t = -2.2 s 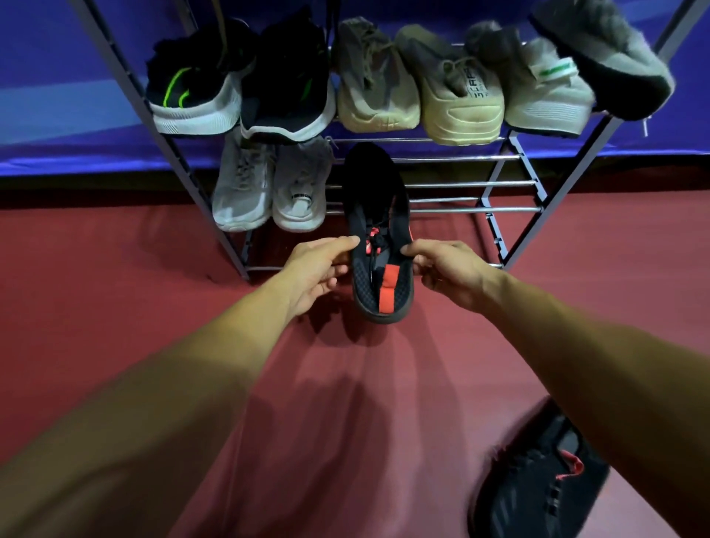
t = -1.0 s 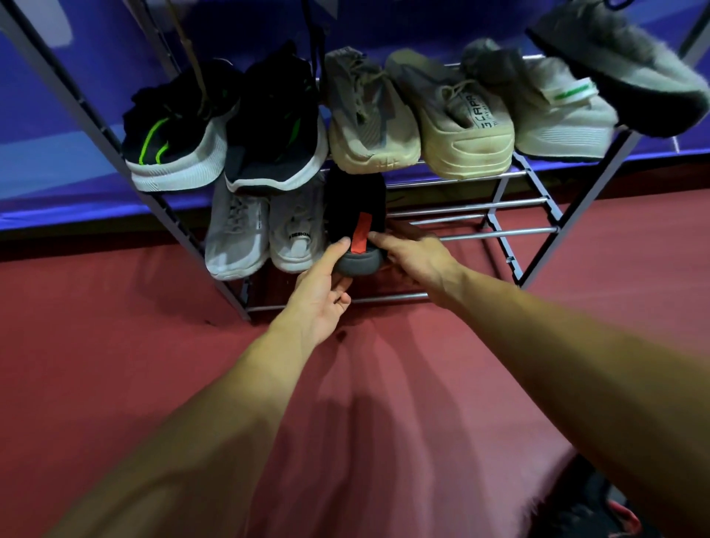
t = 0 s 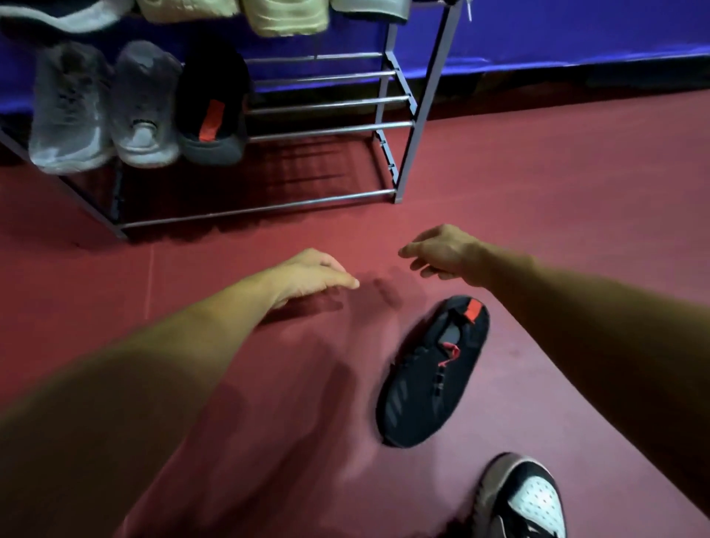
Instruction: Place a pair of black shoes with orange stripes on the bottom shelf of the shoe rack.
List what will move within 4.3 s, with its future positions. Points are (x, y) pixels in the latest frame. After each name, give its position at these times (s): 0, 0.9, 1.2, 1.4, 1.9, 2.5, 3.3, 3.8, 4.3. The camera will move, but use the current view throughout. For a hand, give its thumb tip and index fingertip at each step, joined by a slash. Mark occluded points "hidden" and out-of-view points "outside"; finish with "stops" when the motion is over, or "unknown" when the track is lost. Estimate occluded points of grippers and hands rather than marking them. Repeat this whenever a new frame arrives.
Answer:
black slip-on shoe with orange heel stripe: (433, 372) (426, 373) (422, 369) (400, 340) (339, 247) (300, 163) (274, 116) (265, 96) (260, 103)
left hand: (359, 283)/(352, 282) (422, 356)/(414, 352) (407, 338)/(416, 343) (381, 314)/(386, 319) (299, 239)/(316, 235) (280, 173)/(284, 180) (276, 172)/(267, 162) (277, 136)/(274, 144) (227, 157)/(238, 168)
right hand: (401, 252)/(405, 258) (463, 317)/(468, 324) (451, 301)/(457, 310) (441, 271)/(437, 281) (380, 255)/(379, 259) (338, 174)/(345, 173) (310, 138)/(316, 142) (296, 143)/(308, 138) (297, 138)/(313, 152)

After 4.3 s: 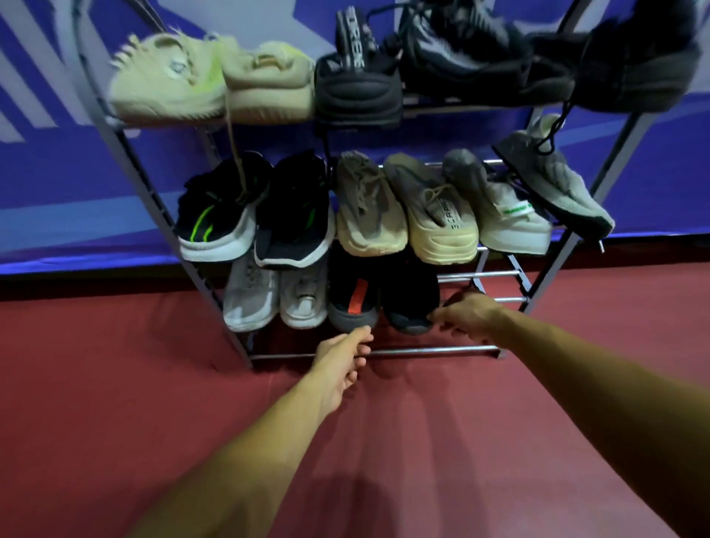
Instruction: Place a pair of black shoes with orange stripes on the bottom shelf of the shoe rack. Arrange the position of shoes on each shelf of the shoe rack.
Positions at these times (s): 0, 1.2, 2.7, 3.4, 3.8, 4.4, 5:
cream sneaker with lime markings: (270, 83) (270, 83) outside outside outside outside outside
cream sneaker with lime markings and round badge: (169, 80) (169, 80) (169, 80) (169, 80) (169, 80) (169, 80) (156, 65)
left hand: (369, 330)/(375, 338) (297, 224)/(296, 251) outside/(178, 18) outside/(179, 33) (213, 16)/(225, 39) (244, 65)/(245, 79) (148, 106)/(159, 120)
right hand: (428, 317)/(440, 327) (339, 260)/(365, 257) outside/(293, 23) (373, 14)/(355, 21) (400, 63)/(412, 97) (255, 78)/(261, 89) (260, 78)/(257, 94)

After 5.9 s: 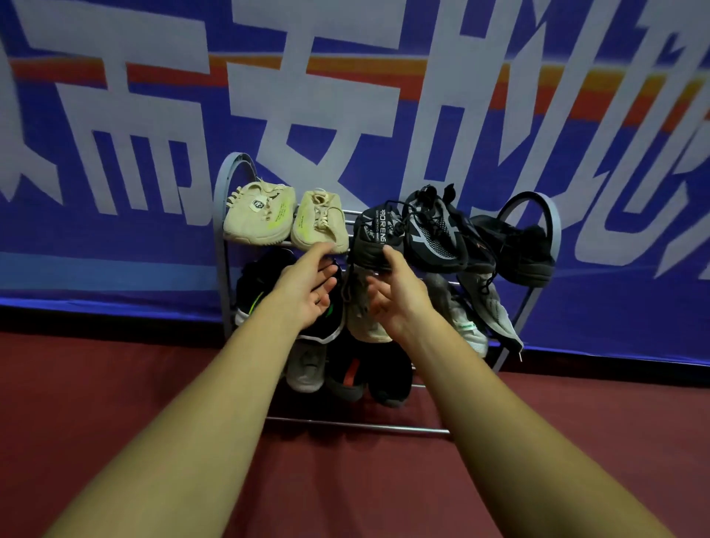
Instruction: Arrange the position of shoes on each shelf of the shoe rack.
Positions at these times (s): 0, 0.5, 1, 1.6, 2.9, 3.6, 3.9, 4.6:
black sneaker with gray pattern: (377, 236) (385, 235) (381, 230) (385, 227) (375, 219) (385, 222) (378, 220) (379, 225)
black sneaker with gray pattern: (433, 231) (444, 230) (475, 221) (475, 221) (475, 221) (475, 221) (475, 221) (463, 220)
left hand: (336, 247)/(338, 262) (388, 242)/(381, 253) (380, 241)/(377, 250) (317, 217)/(333, 236) (375, 224)/(362, 227) (392, 244)/(389, 249) (371, 237)/(363, 243) (390, 249)/(382, 252)
right hand: (377, 248)/(370, 267) (434, 259)/(427, 268) (403, 244)/(385, 266) (441, 216)/(417, 234) (426, 251)/(409, 270) (399, 251)/(390, 256) (421, 253)/(412, 274) (459, 253)/(451, 255)

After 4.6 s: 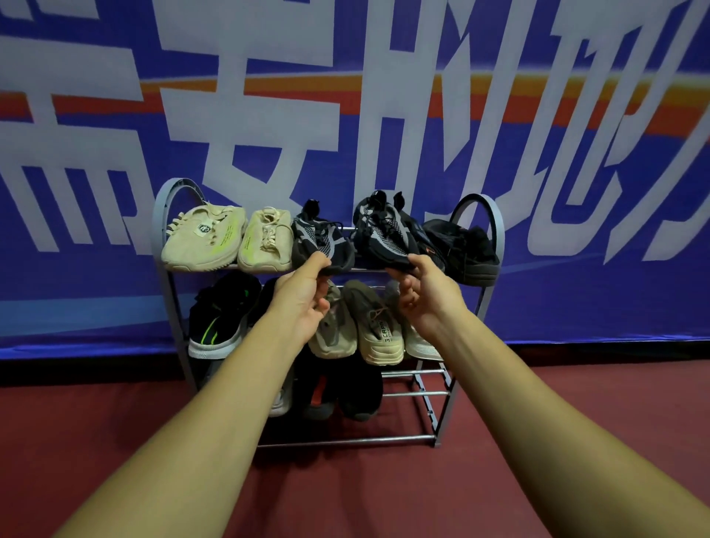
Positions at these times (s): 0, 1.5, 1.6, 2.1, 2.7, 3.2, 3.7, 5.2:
black sneaker with gray pattern: (384, 233) (368, 240) stops
black shoe with orange chevrons: (463, 252) (463, 252) (463, 252) (463, 252) (467, 253) (475, 231) (421, 272) (399, 232)
left hand: (335, 264)/(327, 267) (324, 253)/(323, 264) (323, 255)/(323, 265) (390, 290)/(384, 296) (481, 260)/(476, 275) (487, 261)/(484, 267) (381, 284)/(366, 298) (399, 242)/(400, 244)
right hand: (405, 261)/(399, 263) (387, 258)/(383, 265) (382, 263)/(375, 272) (439, 281)/(431, 296) (497, 266)/(481, 287) (506, 251)/(494, 268) (458, 262)/(443, 283) (476, 272)/(462, 275)

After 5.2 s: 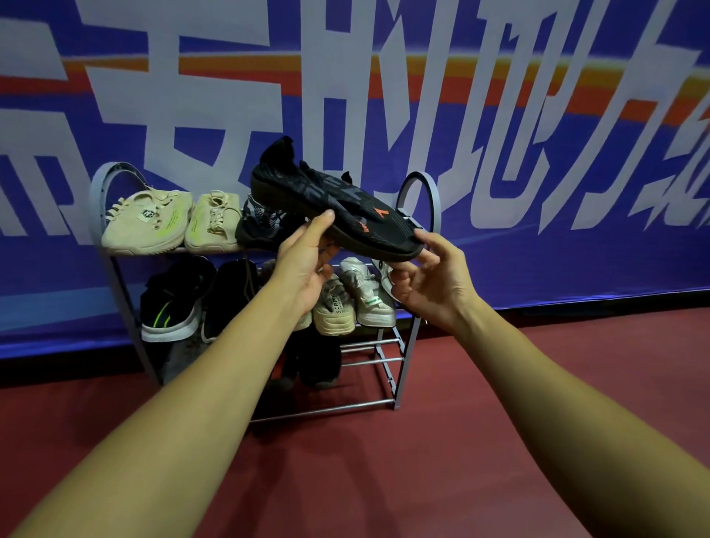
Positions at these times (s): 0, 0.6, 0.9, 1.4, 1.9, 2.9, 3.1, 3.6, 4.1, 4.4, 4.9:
black shoe with orange chevrons: (336, 207) (373, 203) (403, 221) (409, 225) (405, 219) (404, 215) stops
left hand: (335, 216)/(337, 219) (385, 232)/(378, 239) (393, 247)/(388, 249) (411, 244)/(404, 253) (378, 240)/(378, 253) (362, 243)/(362, 251) (358, 255)/(361, 263) (326, 283)/(328, 290) (213, 314)/(216, 325) (186, 325)/(183, 346) (170, 321)/(172, 335)
right hand: (404, 240)/(396, 245) (404, 257)/(411, 253) (418, 257)/(414, 260) (424, 250)/(419, 257) (426, 236)/(419, 241) (433, 221)/(417, 238) (432, 230)/(414, 253) (359, 263)/(354, 280) (254, 294)/(255, 312) (208, 315)/(207, 328) (219, 326)/(213, 329)

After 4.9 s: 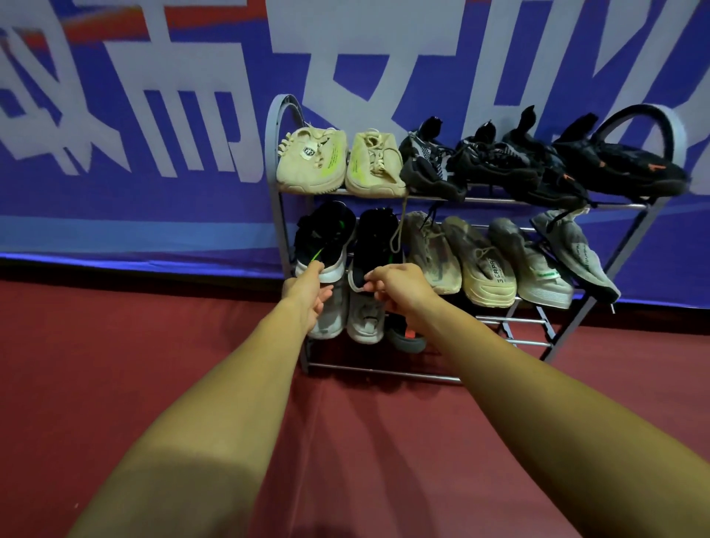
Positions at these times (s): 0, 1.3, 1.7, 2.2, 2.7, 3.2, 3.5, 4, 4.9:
black sneaker with green stripes and white sole: (324, 241) (376, 251) (368, 254) (368, 258) (339, 245) (316, 242) (321, 243) (323, 244) (331, 250)
left hand: (323, 264)/(321, 278) (304, 249)/(310, 268) (361, 266)/(356, 272) (344, 261)/(340, 267) (339, 266)/(330, 273) (311, 270)/(301, 269) (317, 277)/(302, 274) (311, 276)/(303, 278) (426, 320)/(424, 324)
right hand: (371, 277)/(365, 279) (424, 262)/(422, 266) (411, 270)/(408, 278) (424, 264)/(429, 283) (366, 262)/(375, 270) (323, 274)/(335, 276) (327, 278)/(329, 275) (322, 279)/(321, 282) (439, 292)/(433, 296)

